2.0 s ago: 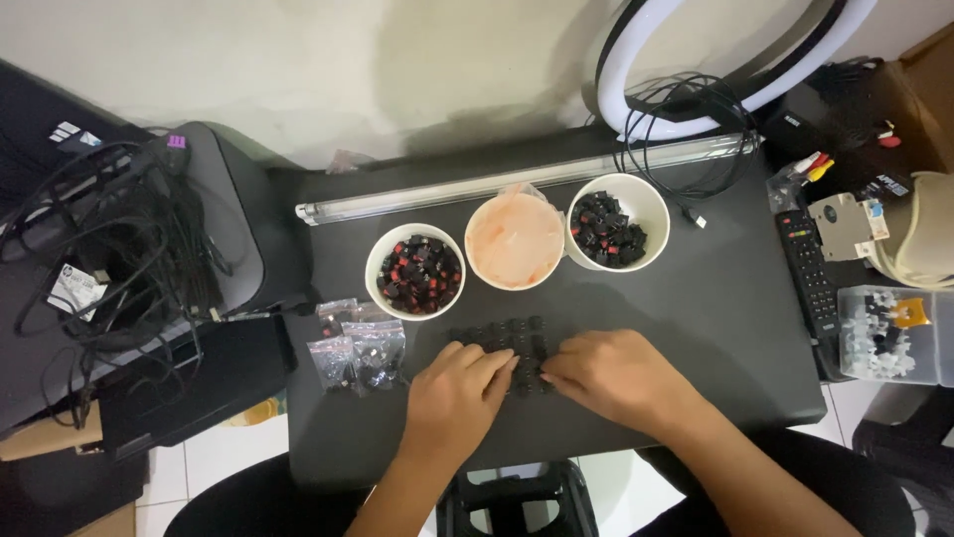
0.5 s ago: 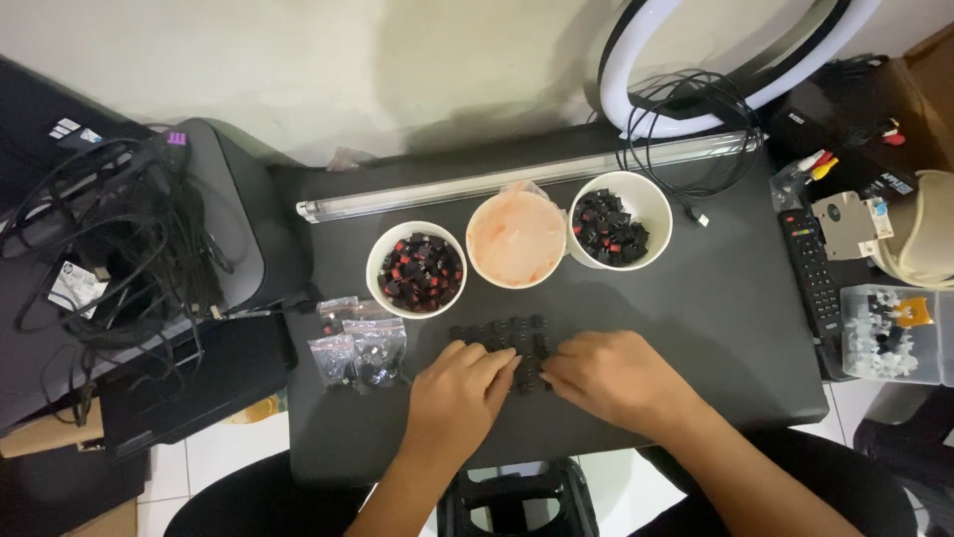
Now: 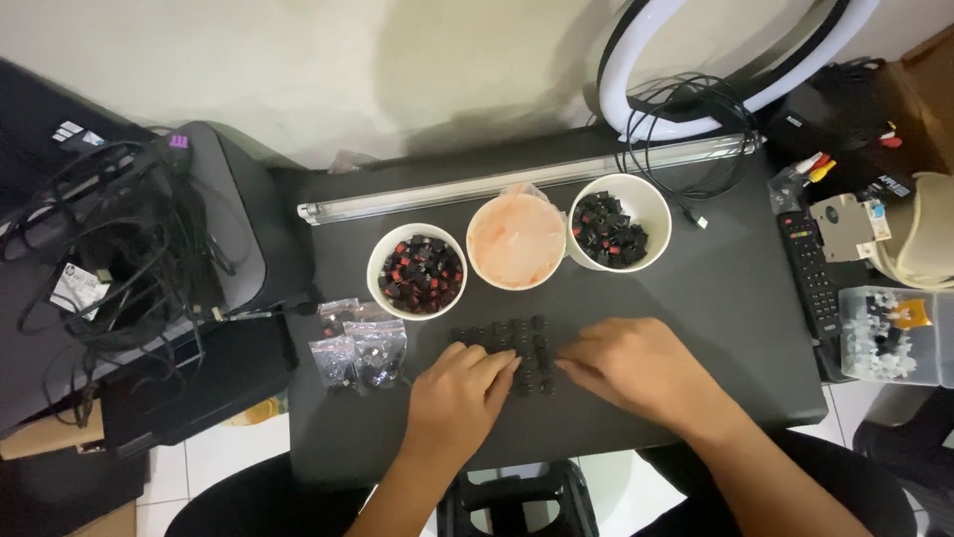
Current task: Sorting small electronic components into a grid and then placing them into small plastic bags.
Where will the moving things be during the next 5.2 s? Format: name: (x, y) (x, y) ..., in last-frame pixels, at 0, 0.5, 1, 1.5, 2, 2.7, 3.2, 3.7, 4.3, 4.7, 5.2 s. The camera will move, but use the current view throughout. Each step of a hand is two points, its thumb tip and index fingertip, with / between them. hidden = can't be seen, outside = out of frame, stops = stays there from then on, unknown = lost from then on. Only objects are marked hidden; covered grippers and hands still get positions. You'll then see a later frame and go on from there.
small clear zip bag: hidden hidden hidden hidden hidden (515, 213) (511, 216) (508, 231) (502, 330) (494, 348) (490, 382)
small black switch: (546, 385) (546, 383) (548, 384) (545, 388) (541, 387) (532, 401) stops
left hand: (512, 363)/(511, 360) (514, 364)/(512, 357) (513, 363)/(513, 356) (515, 363)/(513, 358) (513, 370)/(515, 362) (506, 383)/(497, 396) (492, 384)/(493, 384) (491, 383)/(496, 375) (476, 371)/(486, 363) (438, 358)/(448, 353) (449, 374)/(466, 363)
right hand: (567, 366)/(565, 363) (553, 373)/(561, 374) (551, 386)/(555, 382) (552, 396)/(563, 393) (544, 392)/(556, 390) (543, 277)/(549, 288) (550, 246)/(527, 206) (560, 225)/(556, 237) (549, 310)/(546, 337) (514, 395)/(515, 327) (515, 380)/(511, 365)

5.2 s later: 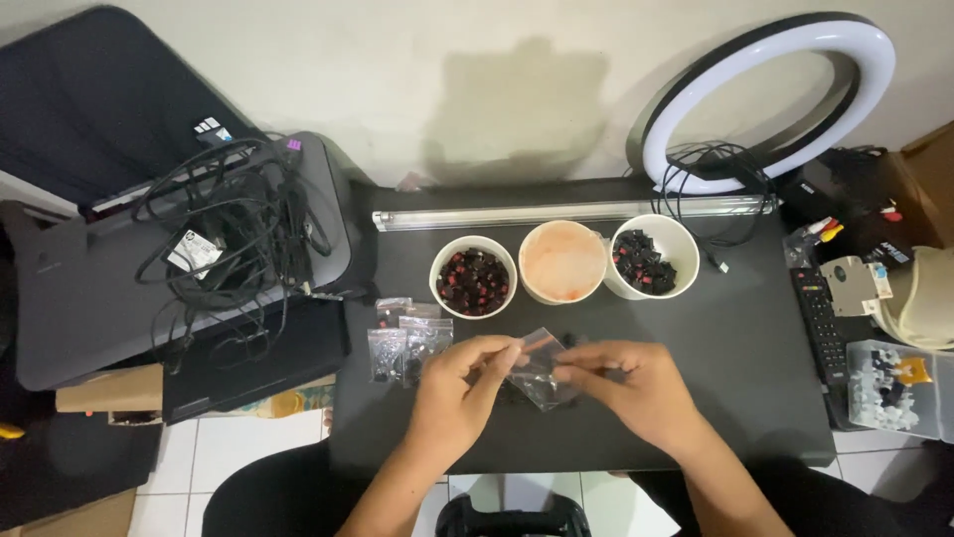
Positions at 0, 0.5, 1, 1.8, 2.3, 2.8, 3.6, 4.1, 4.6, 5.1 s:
small clear zip bag: (543, 368) (531, 357) (540, 352) (535, 367) (537, 369) (531, 388) (537, 378) (534, 363) stops
left hand: (513, 352)/(524, 349) (490, 340)/(501, 335) (512, 353)/(517, 339) (526, 364)/(511, 319) (550, 396)/(541, 356) (542, 381)/(517, 382) (539, 375)/(535, 376) (532, 375)/(528, 367) (546, 390)/(532, 342) (538, 376)/(517, 377)
right hand: (560, 374)/(556, 362) (562, 382)/(561, 368) (570, 361)/(556, 349) (565, 356)/(557, 338) (552, 367)/(539, 340) (550, 370)/(538, 357) (556, 365)/(543, 344) (554, 372)/(546, 362) (558, 370)/(546, 357) (566, 359)/(548, 352)

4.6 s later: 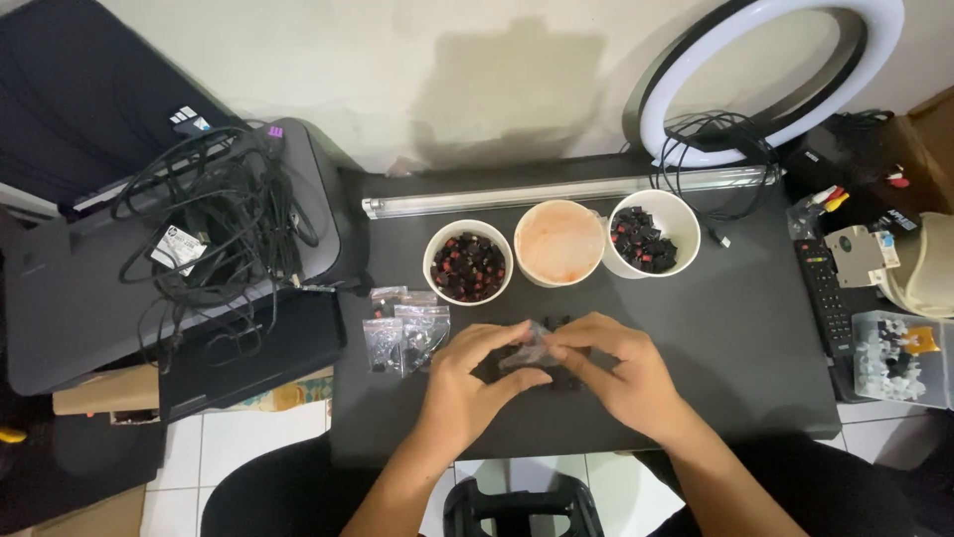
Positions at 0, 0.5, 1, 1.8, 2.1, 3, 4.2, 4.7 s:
small clear zip bag: (529, 352) (530, 357) (526, 350) (532, 362) (526, 365) (472, 345) (525, 359) (554, 368)
left hand: (546, 377)/(529, 328) (536, 362)/(515, 364) (554, 392)/(524, 316) (560, 412)/(531, 318) (548, 392)/(532, 339) (504, 349)/(488, 304) (536, 374)/(525, 336) (544, 395)/(543, 341)
right hand: (557, 355)/(544, 343) (565, 344)/(547, 337) (558, 356)/(549, 341) (563, 360)/(554, 344) (557, 365)/(546, 348) (593, 317)/(580, 313) (560, 347)/(545, 304) (573, 343)/(557, 327)

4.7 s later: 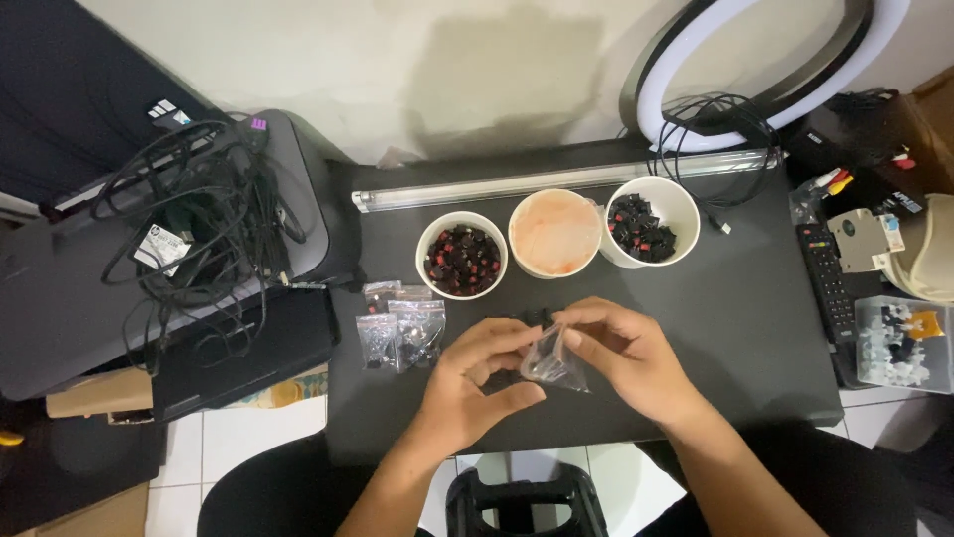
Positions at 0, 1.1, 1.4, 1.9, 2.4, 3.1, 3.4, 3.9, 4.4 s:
small clear zip bag: (552, 362) (541, 356) (542, 358) (545, 357) (551, 355) (548, 324) (562, 334) (591, 258) (562, 242)
left hand: (541, 391)/(539, 336) (523, 346)/(521, 348) (536, 353)/(539, 354) (534, 350)/(539, 342) (537, 350)/(543, 346) (513, 326)/(510, 309) (516, 325)/(510, 301) (554, 318)/(541, 278) (564, 337)/(561, 300)
right hand: (571, 336)/(554, 320) (558, 340)/(549, 324) (553, 353)/(545, 348) (556, 341)/(552, 336) (559, 344)/(547, 323) (579, 349)/(569, 309) (590, 323)/(576, 325) (622, 252)/(613, 234) (586, 259)/(579, 238)

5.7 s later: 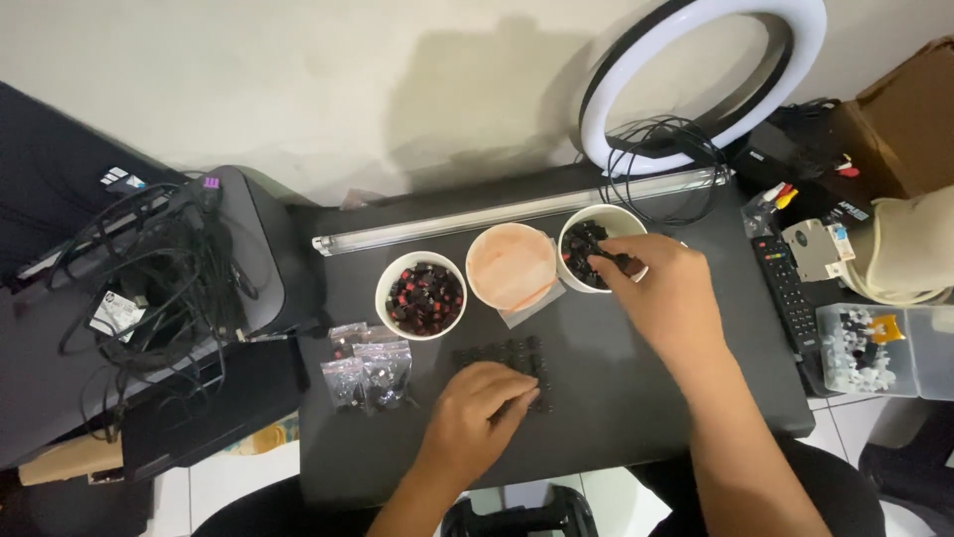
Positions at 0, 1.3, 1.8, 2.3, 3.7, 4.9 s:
handful of black switches: hidden (599, 237) (642, 336) (634, 329) stops
left hand: (532, 395)/(535, 386) (533, 399)/(537, 388) (541, 408)/(543, 397) (539, 404)/(542, 396) (530, 404)/(534, 397) (506, 386)/(505, 376)
right hand: (600, 263)/(604, 249) (593, 245)/(584, 233) (625, 351)/(613, 343) (618, 342)/(620, 320) (569, 350)/(574, 342) (610, 349)/(607, 339)

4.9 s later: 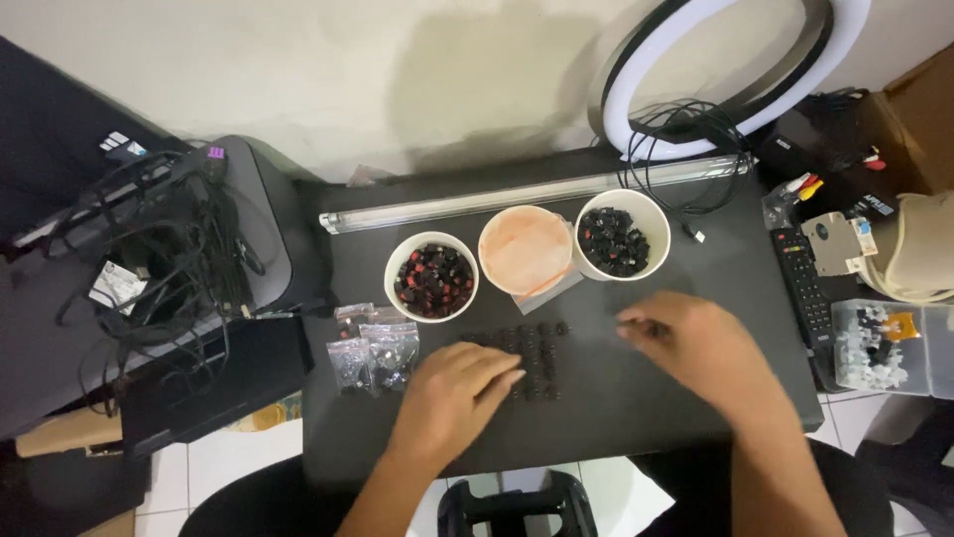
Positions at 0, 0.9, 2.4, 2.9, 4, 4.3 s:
small black switch: hidden (642, 323) (573, 347) (565, 346) stops
left hand: (520, 372)/(518, 361) (516, 379)/(516, 365) (522, 384)/(520, 372) (524, 387)/(522, 375) stops
right hand: (625, 338)/(622, 328) (649, 334)/(650, 327) (580, 354)/(582, 351) (571, 355)/(573, 352) (620, 361)/(634, 353) (635, 365)/(626, 338)

